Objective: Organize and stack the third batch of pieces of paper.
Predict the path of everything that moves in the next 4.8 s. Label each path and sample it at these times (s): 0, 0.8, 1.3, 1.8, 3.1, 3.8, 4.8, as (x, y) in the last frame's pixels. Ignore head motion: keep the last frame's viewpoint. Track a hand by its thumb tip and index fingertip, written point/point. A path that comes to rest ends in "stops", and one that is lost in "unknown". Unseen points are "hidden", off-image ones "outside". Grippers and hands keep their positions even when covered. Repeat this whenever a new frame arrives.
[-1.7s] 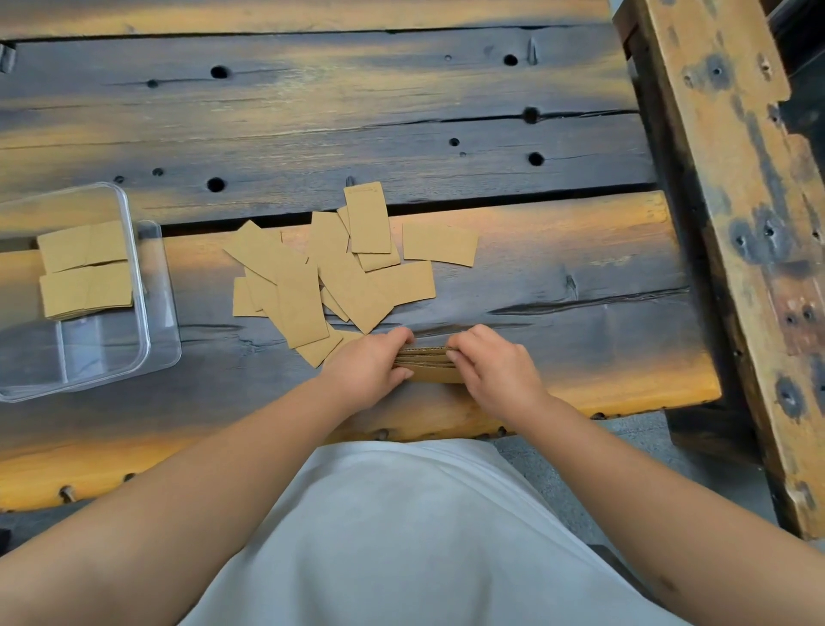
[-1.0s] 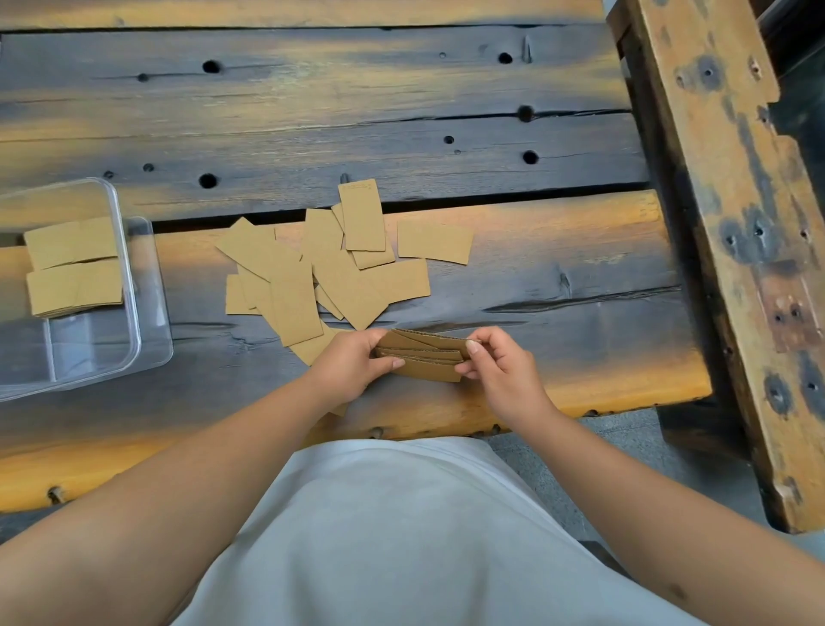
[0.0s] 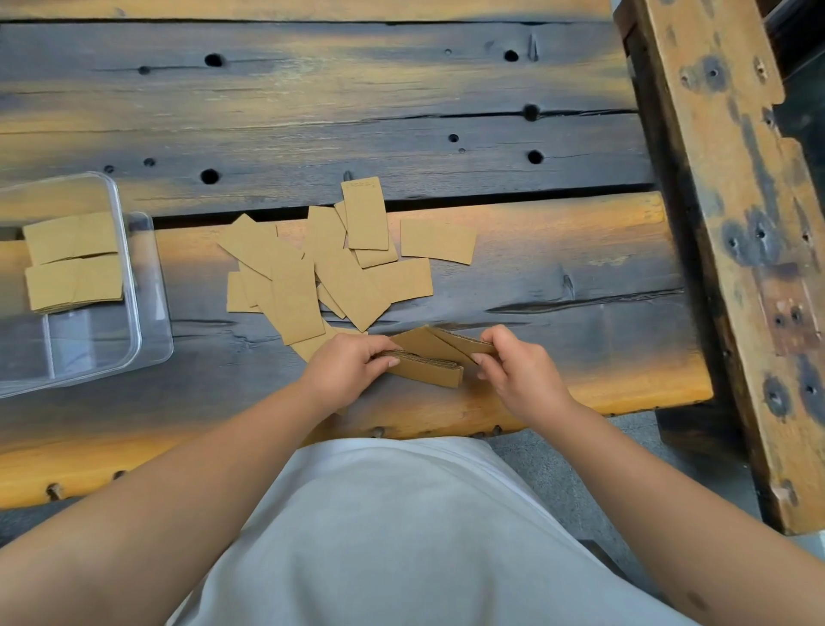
left hand: (394, 358)/(396, 349) (399, 358)/(399, 353) (401, 363)/(404, 360) (404, 359)/(405, 351) (379, 356)/(384, 352) (389, 352)/(379, 342) (394, 363)/(389, 359)
right hand: (476, 355)/(480, 350) (464, 371)/(473, 372) (483, 363)/(473, 357) (478, 368)/(465, 363) (438, 341)/(450, 372) (433, 327)/(426, 353) (436, 374)/(441, 363)

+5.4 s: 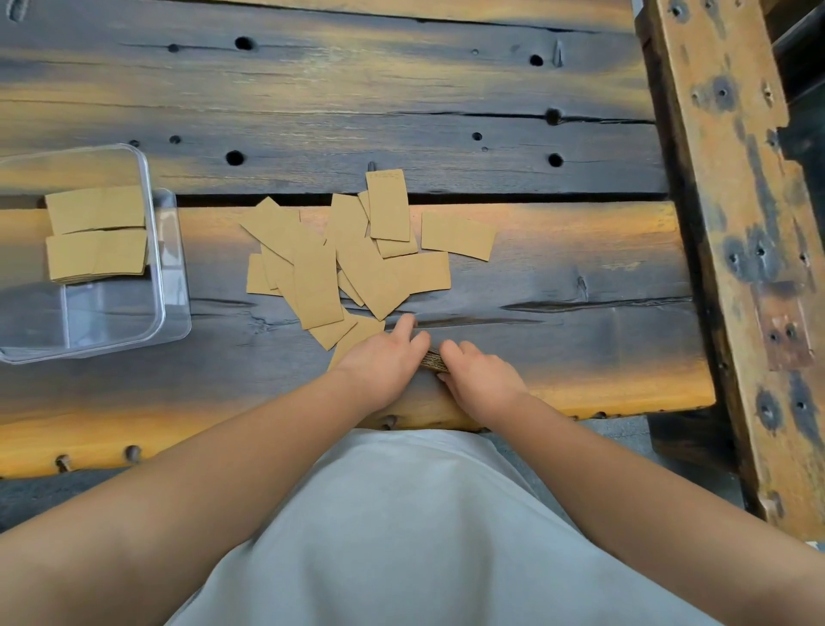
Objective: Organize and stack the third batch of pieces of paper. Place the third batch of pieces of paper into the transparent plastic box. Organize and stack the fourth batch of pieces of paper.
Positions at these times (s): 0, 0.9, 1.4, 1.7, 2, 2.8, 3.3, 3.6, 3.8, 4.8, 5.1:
stack of brown paper pieces: (433, 361) (143, 338) (101, 296) (78, 301) (77, 297) (117, 302) (115, 298) (127, 297) (127, 293) (103, 292) (103, 292)
left hand: (397, 357)/(411, 343) (114, 360)/(108, 352) outside (22, 331)/(2, 282) (12, 329)/outside (61, 313)/(78, 283) (67, 301)/(75, 275) (84, 307)/(81, 261) (119, 308)/(105, 237) (124, 221)/(117, 181) (269, 258)/(259, 193)
right hand: (441, 371)/(451, 361) (139, 341)/(151, 335) (94, 283)/(120, 285) (94, 292)/(107, 292) (94, 293)/(99, 290) (91, 297)/(122, 293) (91, 291)/(123, 281) (78, 284)/(128, 254) (102, 283)/(135, 235) (354, 330)/(390, 301) (423, 276)/(465, 231)

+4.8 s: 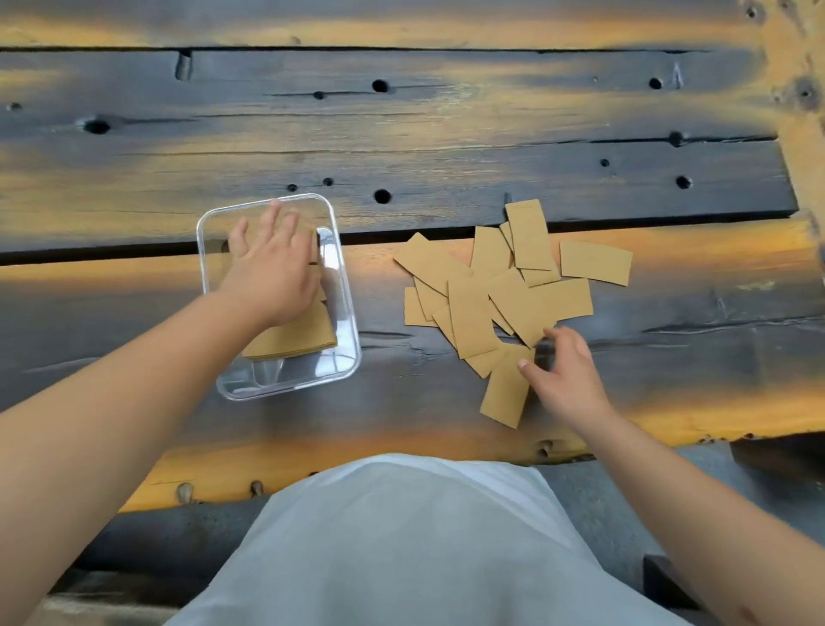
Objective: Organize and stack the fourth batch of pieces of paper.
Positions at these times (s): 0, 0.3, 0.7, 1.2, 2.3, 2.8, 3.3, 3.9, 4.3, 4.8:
stack of brown paper pieces: (535, 270) (535, 270) (541, 267) (538, 281) (536, 306) (537, 316) (538, 337) (596, 251) (552, 263) (554, 290)
left hand: (317, 267)/(306, 229) (455, 297)/(441, 236) (546, 298)/(527, 233) (543, 342)/(548, 266) (540, 391)/(544, 297) (530, 387)/(521, 293) (523, 363)/(499, 307) (547, 302)/(522, 235) (548, 271)/(552, 220) (543, 289)/(536, 276)
right hand: (519, 360)/(544, 330) (572, 304)/(607, 258) (569, 321)/(589, 251) (569, 305)/(585, 271) (538, 306)/(545, 287) (538, 335)/(546, 282) (539, 359)/(549, 300) (612, 273)/(624, 201) (574, 274)/(569, 224) (581, 307)/(573, 284)

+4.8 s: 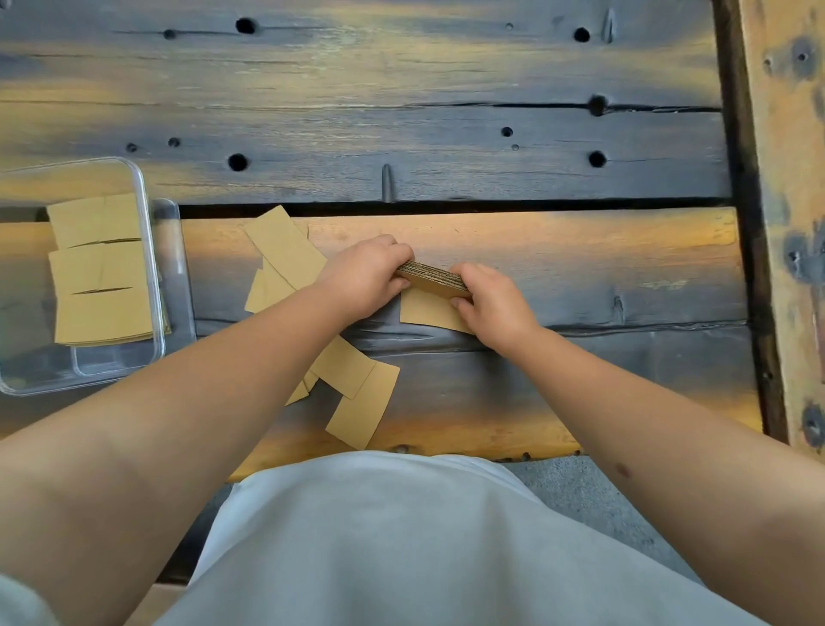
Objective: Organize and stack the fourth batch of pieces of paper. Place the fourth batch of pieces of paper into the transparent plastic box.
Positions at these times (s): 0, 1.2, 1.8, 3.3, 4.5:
stack of brown paper pieces: (432, 280) (437, 309) (432, 279) (309, 312) (147, 225)
left hand: (409, 280)/(406, 264) (416, 319)/(414, 284) (418, 284)/(406, 261) (257, 348)/(240, 349) outside
right hand: (456, 302)/(451, 275) (445, 326)/(454, 288) (451, 293)/(455, 249) (291, 330)/(307, 305) (71, 220)/(101, 222)

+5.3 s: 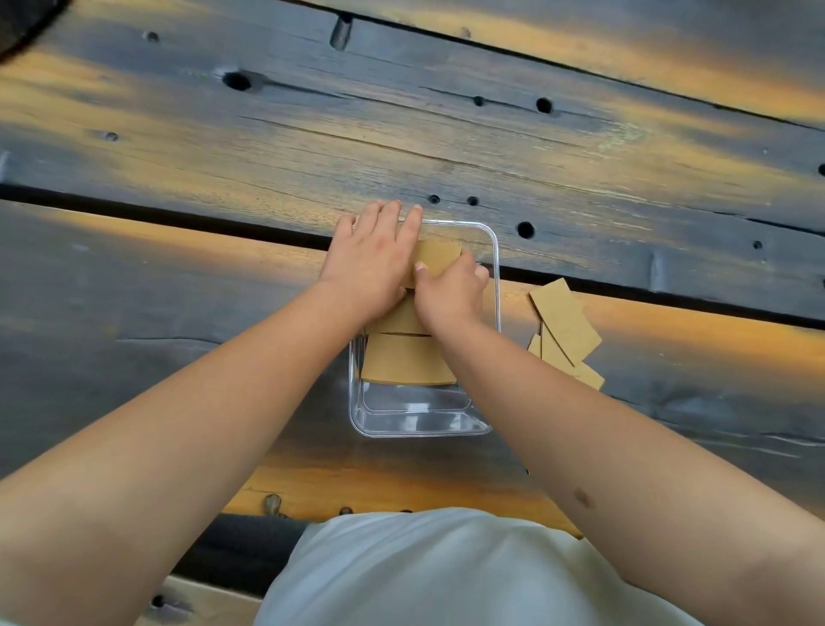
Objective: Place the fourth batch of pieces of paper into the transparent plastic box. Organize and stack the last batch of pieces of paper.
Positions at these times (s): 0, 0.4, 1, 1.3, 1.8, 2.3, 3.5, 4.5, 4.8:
stack of brown paper pieces: (425, 262) (426, 264) (432, 265) (409, 264) stops
stack of brown paper pieces: (551, 430) (551, 430) (551, 430) (551, 430) (550, 412) (542, 422) (547, 415) (604, 429) (598, 431)
left hand: (405, 279)/(410, 204) (410, 293)/(408, 205) (453, 286)/(429, 198) (552, 347)/(542, 256) (556, 472)/(564, 397) (556, 483)/(556, 409) (558, 444)/(540, 415) (668, 475)/(681, 415) (635, 465)/(653, 421)
right hand: (421, 260)/(461, 253) (420, 284)/(453, 264) (516, 322)/(533, 286) (591, 429)/(628, 392) (590, 493)/(624, 431) (589, 458)/(613, 419) (659, 449)/(675, 440) (658, 471)/(657, 454) (648, 471)/(646, 444)

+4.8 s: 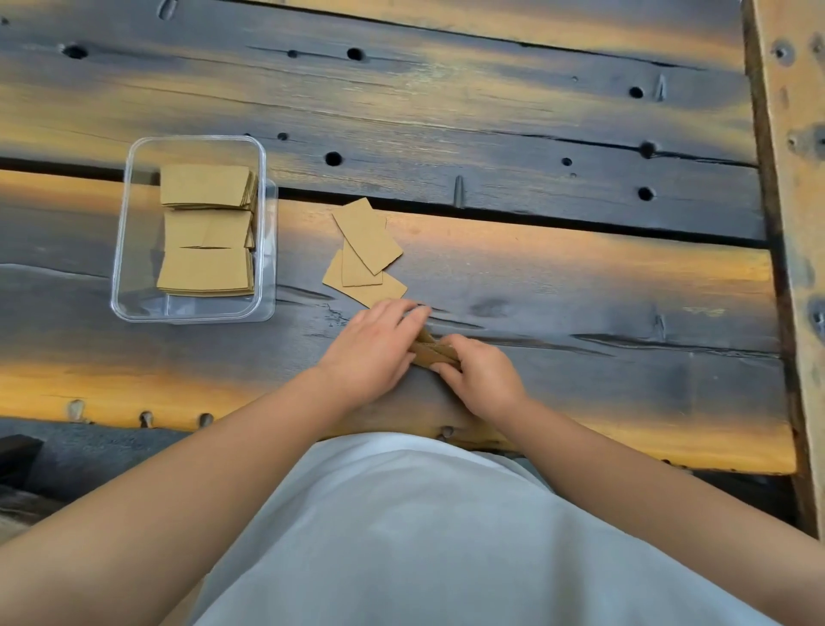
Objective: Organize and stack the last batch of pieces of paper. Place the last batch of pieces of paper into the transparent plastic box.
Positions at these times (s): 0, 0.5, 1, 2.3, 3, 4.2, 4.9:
stack of brown paper pieces: (432, 351) (416, 361) (415, 365) (193, 224) (205, 226) (203, 233) (210, 230)
left hand: (411, 353)/(422, 308) (397, 355)/(387, 342) (375, 365)/(388, 358) (144, 248)/(147, 217) (168, 244)/(184, 237) (173, 234)/(188, 229) (168, 235)/(187, 219)
right hand: (433, 363)/(436, 340) (441, 371)/(442, 354) (424, 370)/(435, 366) (221, 220)/(236, 232) (203, 239)/(224, 242) (209, 211)/(210, 176) (203, 182)/(206, 177)

